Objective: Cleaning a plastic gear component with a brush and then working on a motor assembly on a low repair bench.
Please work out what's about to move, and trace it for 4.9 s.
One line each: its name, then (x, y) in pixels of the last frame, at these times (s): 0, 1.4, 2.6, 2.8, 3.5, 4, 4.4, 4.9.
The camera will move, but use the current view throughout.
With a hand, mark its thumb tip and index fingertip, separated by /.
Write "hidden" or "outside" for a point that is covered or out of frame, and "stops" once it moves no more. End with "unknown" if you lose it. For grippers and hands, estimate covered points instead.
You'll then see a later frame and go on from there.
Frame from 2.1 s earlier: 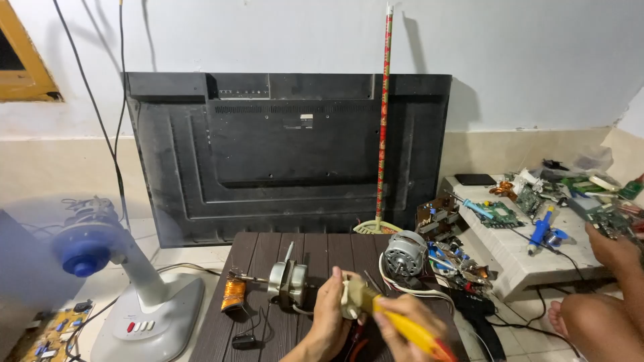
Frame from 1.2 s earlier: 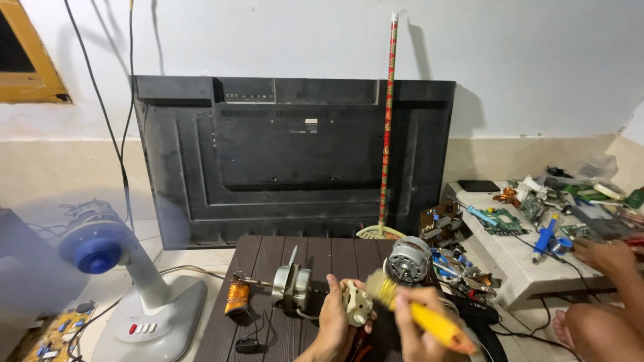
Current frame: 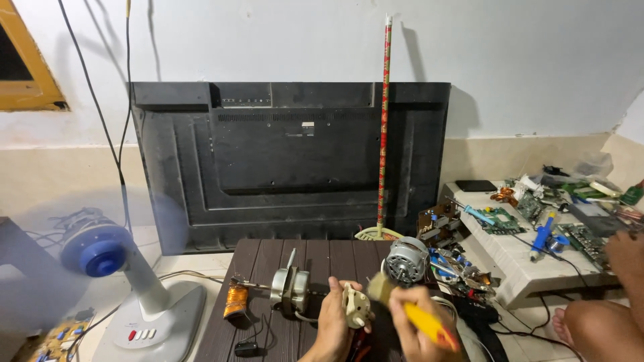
yellow-handled paintbrush: (417, 316) (395, 333) (369, 332) (358, 332) (337, 349) outside stops
cream plastic gear housing: (356, 307) (342, 304) (332, 242) (324, 244) (321, 259) (328, 258) stops
metal fan motor with dark band: (290, 287) (290, 287) (290, 287) (290, 287) (290, 287) (290, 287) (290, 287) (294, 273)
left hand: (330, 279)/(359, 289) (308, 278)/(353, 288) (332, 262)/(329, 227) (316, 266)/(320, 221) (311, 257)/(332, 234) (326, 285)/(328, 272) (306, 282)/(293, 249) (315, 304)/(278, 232)
right hand: (395, 305)/(395, 299) (382, 331)/(385, 327) (356, 329)/(355, 323) (338, 344)/(345, 332) (330, 356)/(324, 357) (364, 339)/(360, 344) (371, 316)/(370, 294) outside

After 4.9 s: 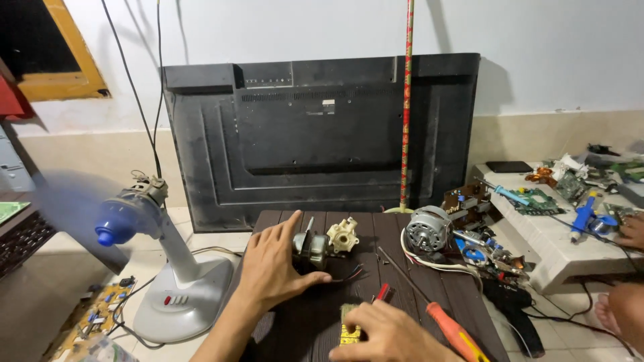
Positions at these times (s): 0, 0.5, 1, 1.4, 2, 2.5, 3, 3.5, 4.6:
yellow-handled paintbrush: (350, 337) (355, 345) (394, 319) (422, 305) (368, 325) (403, 281) (400, 263) (371, 260) (377, 296)
metal fan motor with dark band: (309, 248) (311, 257) (324, 252) (339, 257) (335, 269) (327, 266) (335, 266) (330, 266) (326, 257)
left hand: (331, 280)/(294, 211) (289, 278)/(322, 231) (307, 273)/(323, 230) (343, 281)/(333, 230) (345, 285)/(338, 243) (345, 279)/(326, 238) (345, 283)/(331, 238) (343, 278)/(328, 238) (336, 278)/(318, 231)
right hand: (345, 358)/(337, 355) outside (378, 321)/(377, 307) (394, 296)/(406, 282) (362, 330)/(355, 319) (396, 282)/(382, 279) (379, 269)/(371, 261) (365, 276)/(350, 266) (364, 304)/(357, 298)

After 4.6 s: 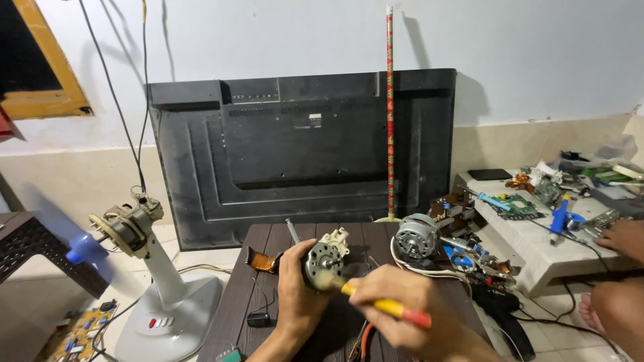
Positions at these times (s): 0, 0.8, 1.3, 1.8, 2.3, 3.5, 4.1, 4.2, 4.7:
yellow-handled paintbrush: (375, 301) (381, 281) (358, 280) (379, 282) (373, 258) (382, 252) (393, 256) (385, 274) (400, 272)
left hand: (332, 288)/(313, 242) (332, 285)/(311, 241) (343, 280)/(314, 244) (337, 281)/(314, 241) (341, 284)/(320, 243) (336, 284)/(313, 243) (333, 280)/(309, 240) (335, 283)/(309, 240) (336, 278)/(307, 238)
right hand: (362, 310)/(356, 304) (376, 280)/(366, 272) (359, 295)/(359, 282) (368, 282)/(365, 270) (353, 267)/(345, 253) (362, 257)/(362, 255) (372, 262)/(374, 253) (363, 278)/(363, 270) (375, 272)/(379, 260)

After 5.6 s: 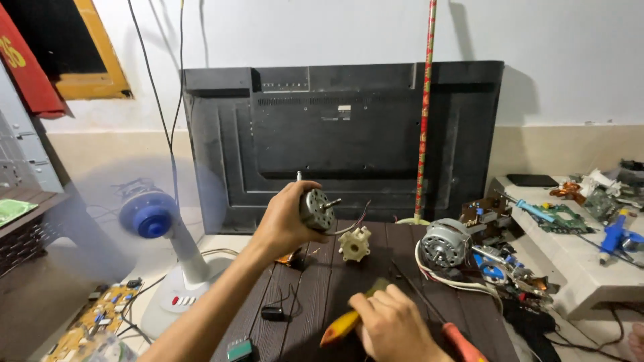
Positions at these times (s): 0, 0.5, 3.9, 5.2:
yellow-handled paintbrush: (352, 317) (357, 322) hidden (394, 269)
silver fan motor with white wires: (445, 244) (445, 244) (460, 251) (440, 240)
left hand: (322, 243)/(318, 189) (312, 242)/(318, 212) (476, 260)/(461, 224) (396, 219)/(380, 204)
right hand: (364, 316)/(356, 306) (356, 319)/(351, 318) (345, 339)/(338, 324) (403, 276)/(404, 258)

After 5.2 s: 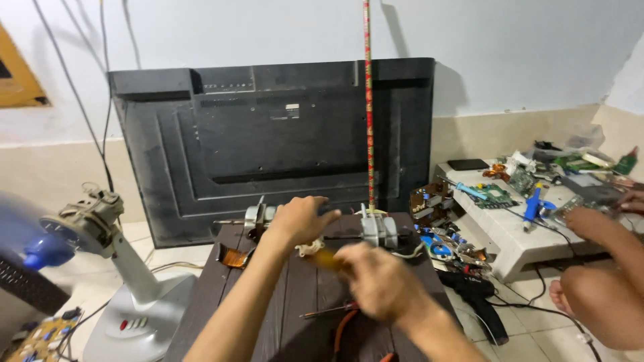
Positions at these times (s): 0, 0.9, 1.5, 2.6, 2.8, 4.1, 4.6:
yellow-handled paintbrush: (337, 263) (337, 204) (348, 205) (421, 228) (426, 228) (404, 232) (400, 232)
silver fan motor with white wires: (379, 229) (373, 240) (374, 241) (378, 238) (379, 238) (374, 240) (372, 240)
left hand: (339, 215)/(324, 202) (331, 240)/(330, 229) (341, 239)/(334, 231) (329, 251)/(324, 235) stops
right hand: (346, 269)/(345, 251) (336, 217)/(347, 215) (341, 210)/(343, 196) (415, 238)/(413, 237) (415, 237)/(412, 236) (395, 243)/(389, 239) (390, 242)/(387, 240)

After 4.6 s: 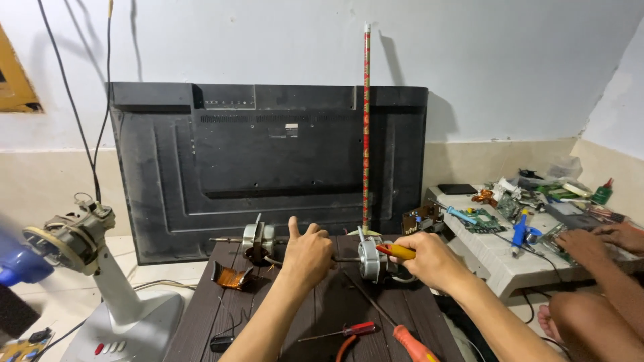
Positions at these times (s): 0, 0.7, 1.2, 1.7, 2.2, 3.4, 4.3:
yellow-handled paintbrush: (404, 252) (407, 253) (407, 255) (406, 257) (392, 259) (405, 265) (401, 267)
left hand: (329, 266)/(323, 249) (330, 267)/(322, 252) (330, 266)/(322, 249) (328, 266)/(321, 254) (321, 270)/(318, 253) (351, 220)/(351, 217) (365, 216)/(364, 219)
right hand: (394, 262)/(391, 260) (395, 263)/(394, 262) (396, 263)/(395, 264) (399, 262)/(392, 260) (376, 266)/(388, 247) (381, 242)/(386, 248) (386, 242)/(379, 254)

